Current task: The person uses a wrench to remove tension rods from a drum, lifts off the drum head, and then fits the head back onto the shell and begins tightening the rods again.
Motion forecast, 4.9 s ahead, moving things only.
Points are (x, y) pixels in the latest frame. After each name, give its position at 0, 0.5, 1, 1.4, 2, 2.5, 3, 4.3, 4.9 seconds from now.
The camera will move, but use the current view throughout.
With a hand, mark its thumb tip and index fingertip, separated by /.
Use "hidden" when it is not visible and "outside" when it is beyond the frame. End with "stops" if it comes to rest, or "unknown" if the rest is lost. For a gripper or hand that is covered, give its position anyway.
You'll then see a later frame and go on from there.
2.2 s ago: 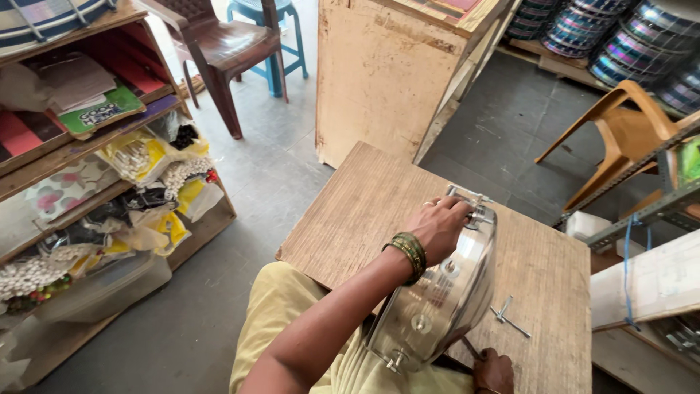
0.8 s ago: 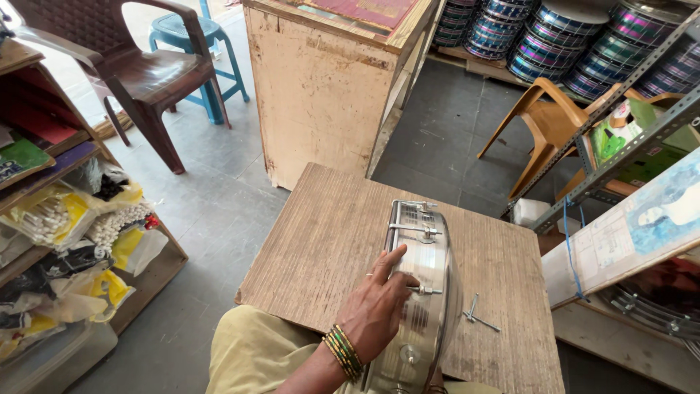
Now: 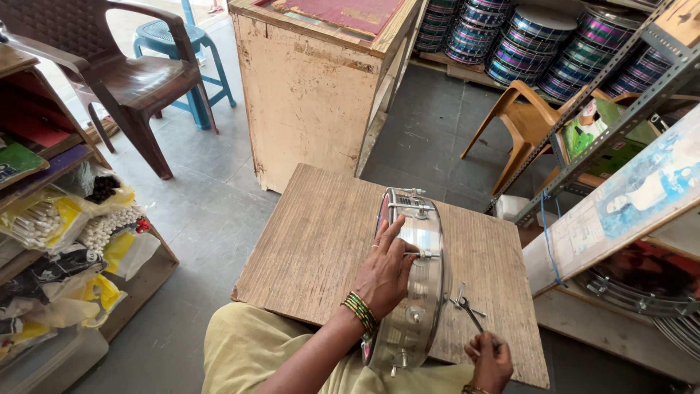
chrome metal drum: (409, 282) (402, 282) (395, 267) (398, 277) (409, 284) (413, 286) (409, 282) stops
steel open-ended wrench: (474, 320) (489, 334) (487, 328) (499, 325) (515, 324) (494, 279) (462, 260) (467, 269) (491, 272)
right hand: (486, 332)/(485, 332) (503, 326)/(502, 327) (504, 320)/(501, 325) (519, 317)/(517, 321) (539, 319)/(536, 312) (520, 269)/(519, 255) (485, 250)/(486, 241) (458, 273)/(468, 276) (482, 267)/(492, 254)

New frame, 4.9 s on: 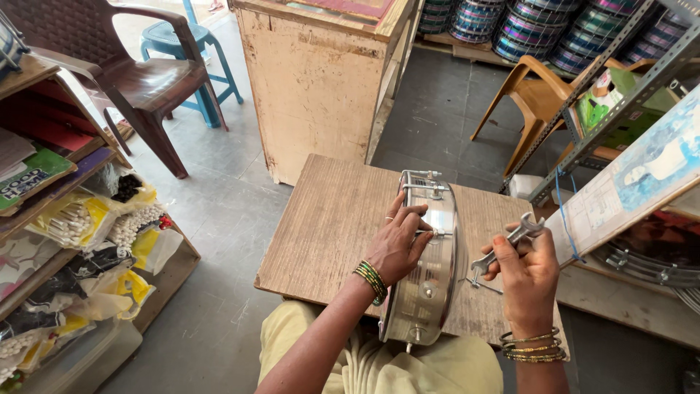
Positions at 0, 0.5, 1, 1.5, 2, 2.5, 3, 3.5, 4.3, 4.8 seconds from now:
steel open-ended wrench: (507, 244) (507, 238) (499, 242) (487, 212) (448, 205) (440, 215) (444, 245) (441, 254) (443, 206) (434, 206)
right hand: (499, 239)/(508, 227) (502, 228)/(532, 200) (509, 227)/(519, 214) (498, 188)/(496, 185) (443, 180)/(441, 181) (434, 203)/(436, 195) (435, 239)/(442, 232) (437, 252)/(440, 246) (439, 180)/(436, 179) (425, 182)/(424, 178)

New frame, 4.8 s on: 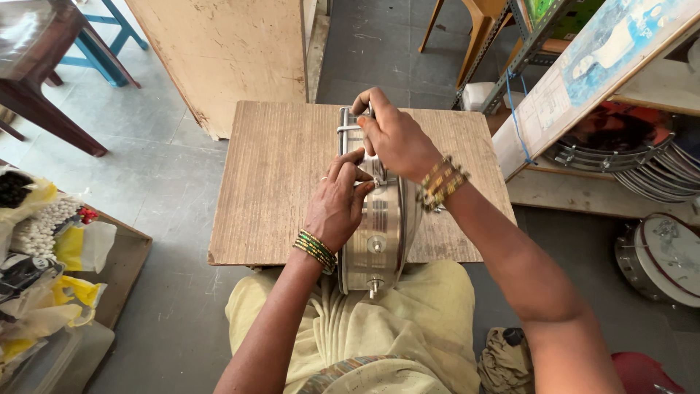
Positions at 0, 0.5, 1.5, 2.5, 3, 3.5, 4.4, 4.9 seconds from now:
chrome metal drum: (375, 204) (393, 206) (394, 201) (401, 208) (392, 206) (406, 214) stops
steel open-ended wrench: (375, 148) (429, 203) (415, 151) (429, 163) (414, 220) (456, 176) (428, 225) (431, 177)
left hand: (370, 183)/(365, 178) (399, 200)/(393, 194) (393, 188)/(387, 183) (405, 202)/(398, 196) (403, 191)/(395, 187) (409, 207)/(400, 201) (408, 191)/(401, 185) (405, 211)/(399, 204)
right hand: (360, 120)/(358, 115) (417, 199)/(425, 191) (410, 120)/(406, 120) (425, 129)/(421, 129) (411, 229)/(412, 225) (468, 143)/(463, 138) (417, 252)/(420, 254) (430, 140)/(424, 138)

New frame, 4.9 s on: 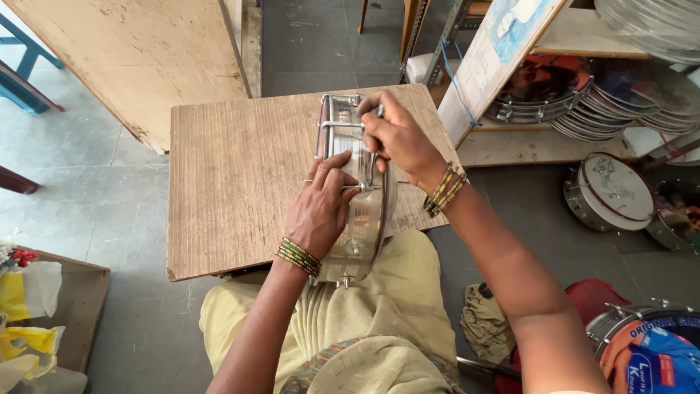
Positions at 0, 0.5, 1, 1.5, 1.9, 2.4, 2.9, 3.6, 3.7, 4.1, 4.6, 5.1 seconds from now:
chrome metal drum: (353, 190) (344, 186) (350, 191) (352, 190) (354, 190) (336, 189) (345, 196) (340, 193) (341, 195) (350, 196) (342, 200) (352, 200)
steel open-ended wrench: (375, 150) (358, 198) (378, 140) (375, 148) (362, 151) (390, 174) (353, 158) (392, 201) (401, 156) (359, 161) (359, 220) (364, 165)
left hand: (355, 188)/(349, 183) (342, 166)/(334, 162) (342, 189)/(336, 183) (346, 189)/(341, 182) (347, 191)/(342, 185) (330, 182)/(326, 175) (335, 201)/(331, 194) (334, 186)/(330, 180) (332, 190)/(329, 182) (343, 202)/(338, 195) (337, 191)/(331, 184) (342, 207)/(338, 200)
right hand: (367, 113)/(362, 112) (360, 227)/(349, 228) (379, 98)/(373, 104) (366, 105)/(364, 114) (351, 111)/(348, 120) (395, 170)/(392, 163) (340, 119)/(336, 124) (382, 211)/(389, 204) (414, 142)/(408, 136) (345, 125)/(340, 129) (355, 256)/(350, 260) (357, 127)/(348, 134)

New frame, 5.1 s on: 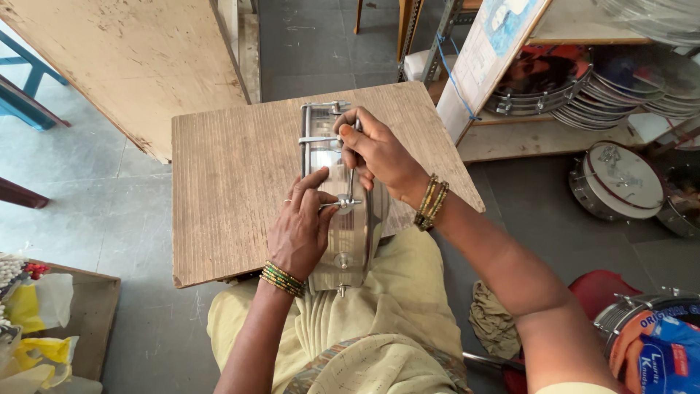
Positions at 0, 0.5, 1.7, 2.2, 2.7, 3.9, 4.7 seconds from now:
chrome metal drum: (343, 198) (332, 189) (323, 187) (326, 184) (326, 188) (327, 193) (338, 193)
steel open-ended wrench: (353, 162) (345, 207) (337, 210) (394, 181) (391, 185) hidden (389, 223)
left hand: (334, 205)/(330, 199) (328, 181)/(320, 174) (312, 184)/(307, 179) (312, 174)/(306, 169) (310, 169)/(305, 164) (328, 160)/(321, 155) (350, 164)/(343, 159)
right hand: (344, 125)/(337, 132) (338, 243)/(332, 245) (325, 241)/(326, 239) (403, 184)/(405, 190) (388, 189)/(390, 175) (362, 185)/(347, 151) (368, 167)/(371, 153)

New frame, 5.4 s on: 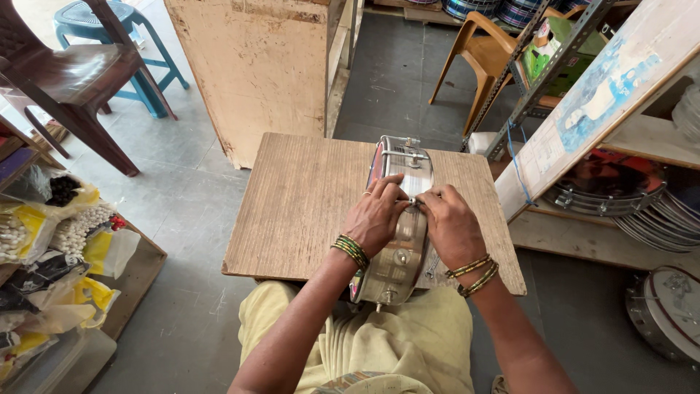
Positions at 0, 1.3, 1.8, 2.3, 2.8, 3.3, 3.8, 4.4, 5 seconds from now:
left hand: (405, 203)/(401, 197) (416, 177)/(400, 154) (409, 175)/(396, 152) (407, 174)/(395, 152) (405, 175)/(397, 153) (403, 174)/(397, 155) (403, 178)/(399, 157) (405, 177)/(399, 158) (411, 179)/(408, 160)
right hand: (422, 207)/(418, 195) (431, 218)/(433, 205) (427, 217)/(427, 195) (421, 208)/(428, 182) (412, 222)/(425, 193) (419, 227)/(432, 195) (426, 222)/(425, 212) (425, 221)/(425, 213) (432, 229)/(428, 217)

